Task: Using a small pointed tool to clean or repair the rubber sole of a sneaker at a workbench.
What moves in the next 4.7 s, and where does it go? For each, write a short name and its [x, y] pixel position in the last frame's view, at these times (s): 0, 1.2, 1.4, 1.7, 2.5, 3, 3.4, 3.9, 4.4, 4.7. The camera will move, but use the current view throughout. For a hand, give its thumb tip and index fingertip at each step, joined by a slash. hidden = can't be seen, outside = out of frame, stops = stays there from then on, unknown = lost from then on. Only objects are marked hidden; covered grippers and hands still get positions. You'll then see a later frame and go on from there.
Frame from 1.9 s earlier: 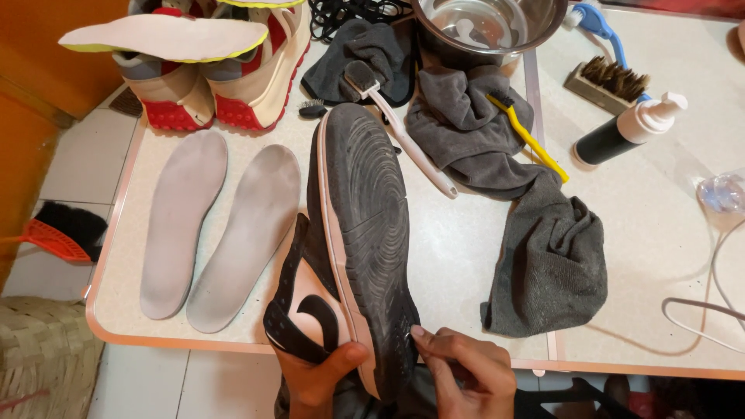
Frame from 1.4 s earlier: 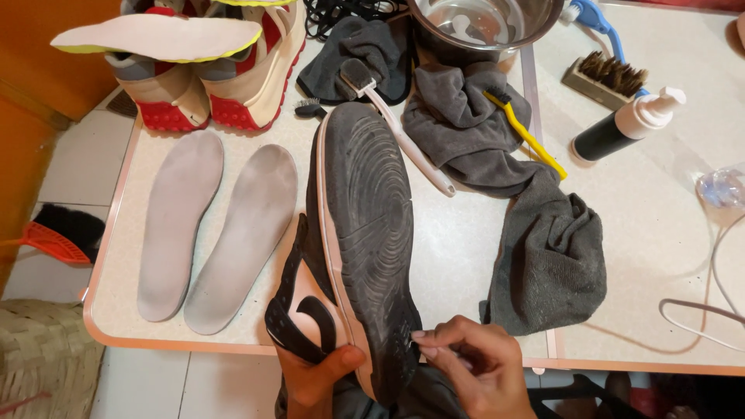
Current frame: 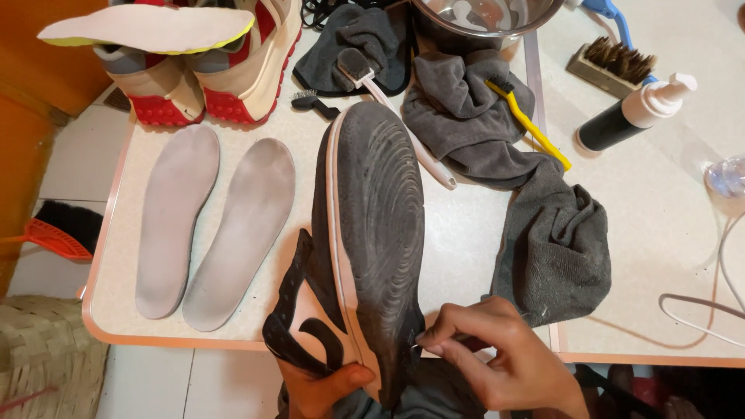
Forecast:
black and white sneaker: [361, 253] [356, 245] [358, 248] [354, 249] [339, 231] [347, 244] [344, 246] stops
thin metal pick tool: [456, 338] [415, 335] [416, 330] [472, 368] [482, 352] [463, 365] [433, 352] [398, 337] [418, 341] [420, 341]
left hand: [372, 360]/[299, 269] [358, 346]/[300, 260] [362, 347]/[309, 287] [360, 347]/[308, 273] [337, 330]/[286, 265] [337, 326]/[305, 264] [317, 308]/[304, 243] [329, 321]/[314, 269] [326, 318]/[310, 295] [328, 325]/[306, 254]
right hand: [430, 339]/[437, 353] [421, 340]/[419, 347] [424, 327]/[418, 343] [427, 329]/[412, 330] [440, 336]/[436, 336] [423, 345]/[415, 332] [406, 359]/[452, 333] [402, 330]/[407, 360] [390, 331]/[395, 362] [393, 329]/[400, 360]

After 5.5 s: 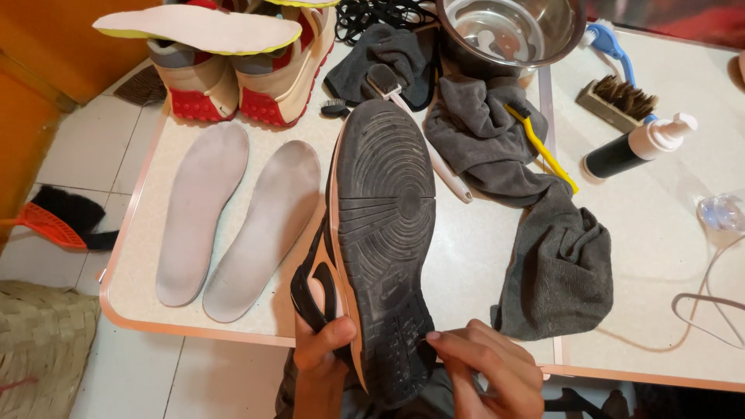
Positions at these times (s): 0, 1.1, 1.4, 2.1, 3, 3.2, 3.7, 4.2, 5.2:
left hand: [349, 317]/[333, 237] [362, 326]/[339, 244] [360, 325]/[333, 242] [361, 326]/[334, 257] [359, 329]/[326, 274] [356, 328]/[321, 259] [364, 333]/[319, 255] [361, 330]/[318, 261] [359, 327]/[329, 248]
right hand: [437, 332]/[431, 340] [425, 338]/[435, 355] [425, 336]/[421, 348] [433, 335]/[422, 342] [437, 327]/[428, 336] [436, 328]/[422, 335] [433, 322]/[432, 345] [441, 328]/[427, 335] [445, 326]/[437, 339]

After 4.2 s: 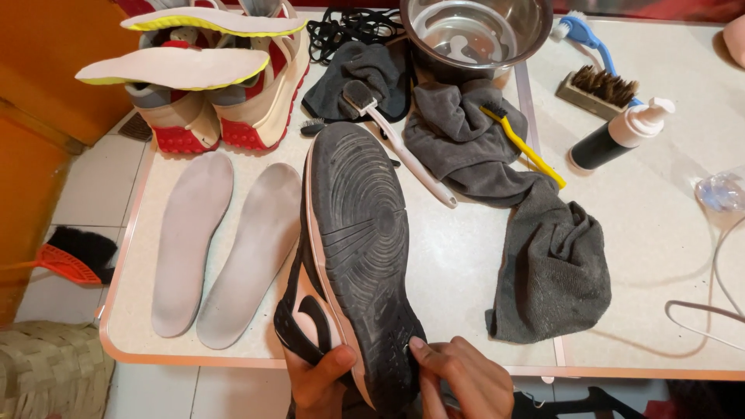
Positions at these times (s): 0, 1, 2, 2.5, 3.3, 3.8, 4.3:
black and white sneaker: [353, 269] [364, 273] stops
thin metal pick tool: [470, 375] [477, 365] stops
left hand: [348, 348]/[304, 281] [345, 345]/[312, 268] [347, 341]/[318, 259] [348, 339]/[327, 259] [341, 337]/[324, 270] [344, 339]/[320, 267] [345, 339]/[324, 261]
right hand: [424, 340]/[410, 349] [425, 339]/[417, 353] [429, 351]/[423, 363] [431, 347]/[418, 360] [436, 354]/[413, 356] [426, 356]/[411, 359] [425, 355]/[414, 361]

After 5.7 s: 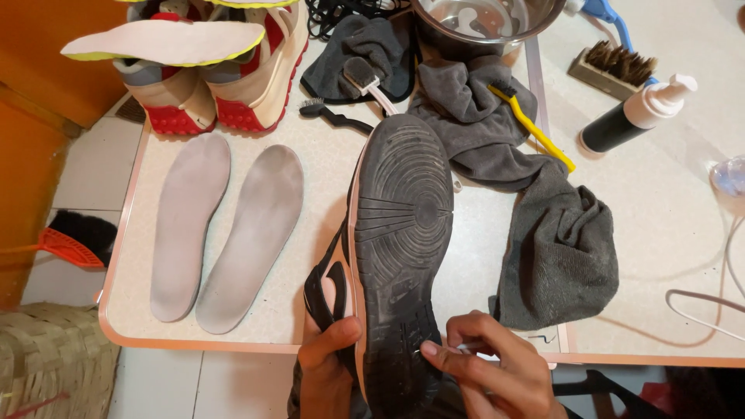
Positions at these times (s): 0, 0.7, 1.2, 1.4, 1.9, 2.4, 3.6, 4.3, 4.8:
thin metal pick tool: [475, 347] [479, 347] [474, 345] [474, 345] [474, 348] [474, 348] [474, 342] [478, 342] [475, 370]
right hand: [445, 345]/[423, 357] [446, 341]/[430, 354] [435, 336]/[422, 347] [436, 334]/[424, 348] [434, 335]/[425, 351] [437, 334]/[427, 350] [429, 339]/[430, 350] [435, 345]/[425, 349] [421, 346]/[427, 342]

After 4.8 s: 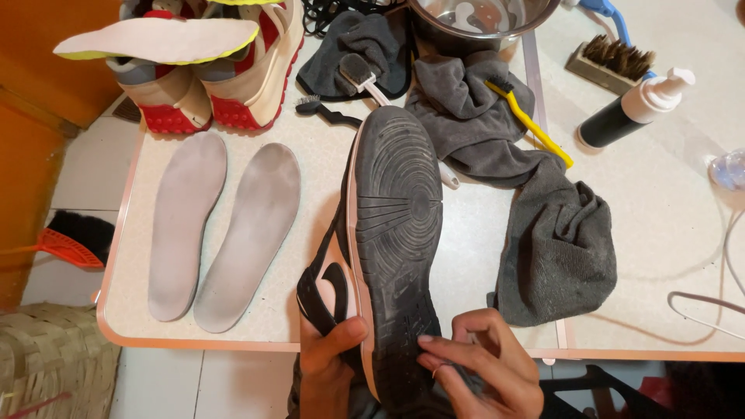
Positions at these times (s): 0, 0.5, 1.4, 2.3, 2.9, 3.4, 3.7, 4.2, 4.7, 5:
black and white sneaker: [382, 260] [386, 256] [372, 257] [355, 247] [370, 250] stops
thin metal pick tool: [471, 367] [461, 363] [481, 375] [438, 399] [478, 386] [476, 386] [483, 392] [485, 397] [531, 394] [502, 382]
left hand: [365, 319]/[341, 239] [383, 327]/[351, 269] [370, 316]/[346, 259] [343, 361]/[323, 290] [344, 339]/[329, 256] [348, 324]/[332, 240] [350, 321]/[334, 242] [355, 327]/[334, 244] [371, 322]/[343, 254] [372, 324]/[335, 247]
right hand: [418, 343]/[424, 339] [447, 337]/[435, 349] [431, 340]/[434, 340] [434, 395]/[422, 391] [430, 386]/[416, 392] [440, 386]/[417, 394] [441, 377]/[420, 384] [440, 384]/[424, 388] [468, 382]/[444, 370] [461, 371]/[435, 369]

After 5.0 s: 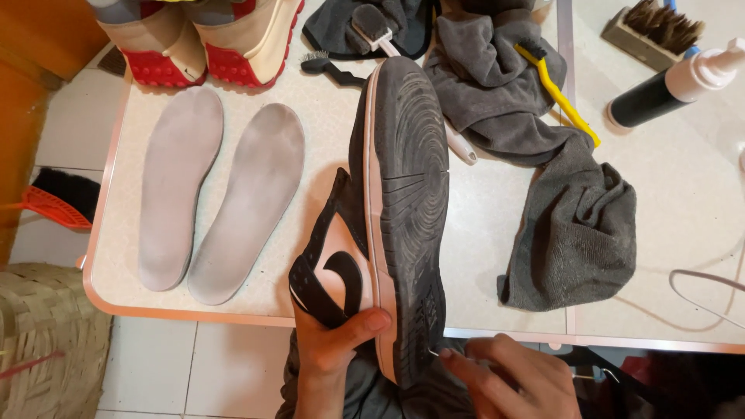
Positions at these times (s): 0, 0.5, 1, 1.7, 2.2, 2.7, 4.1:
black and white sneaker: [385, 228] [393, 229] [378, 226] [403, 235] [398, 238] [399, 236] [408, 252]
thin metal pick tool: [518, 372] [518, 359] [516, 362] [478, 356] [471, 402] [496, 399] [459, 357]
left hand: [383, 307]/[343, 221] [388, 307]/[357, 237] [379, 302]/[346, 228] [401, 285]/[382, 253] [394, 286]/[376, 231] [378, 291]/[368, 232] [367, 305]/[377, 236]
right hand: [475, 359]/[446, 355] [459, 355]/[455, 358] [474, 352]/[470, 355] [450, 349]/[436, 349] [470, 393]/outside [466, 381]/[472, 394] [467, 345]/[458, 357]

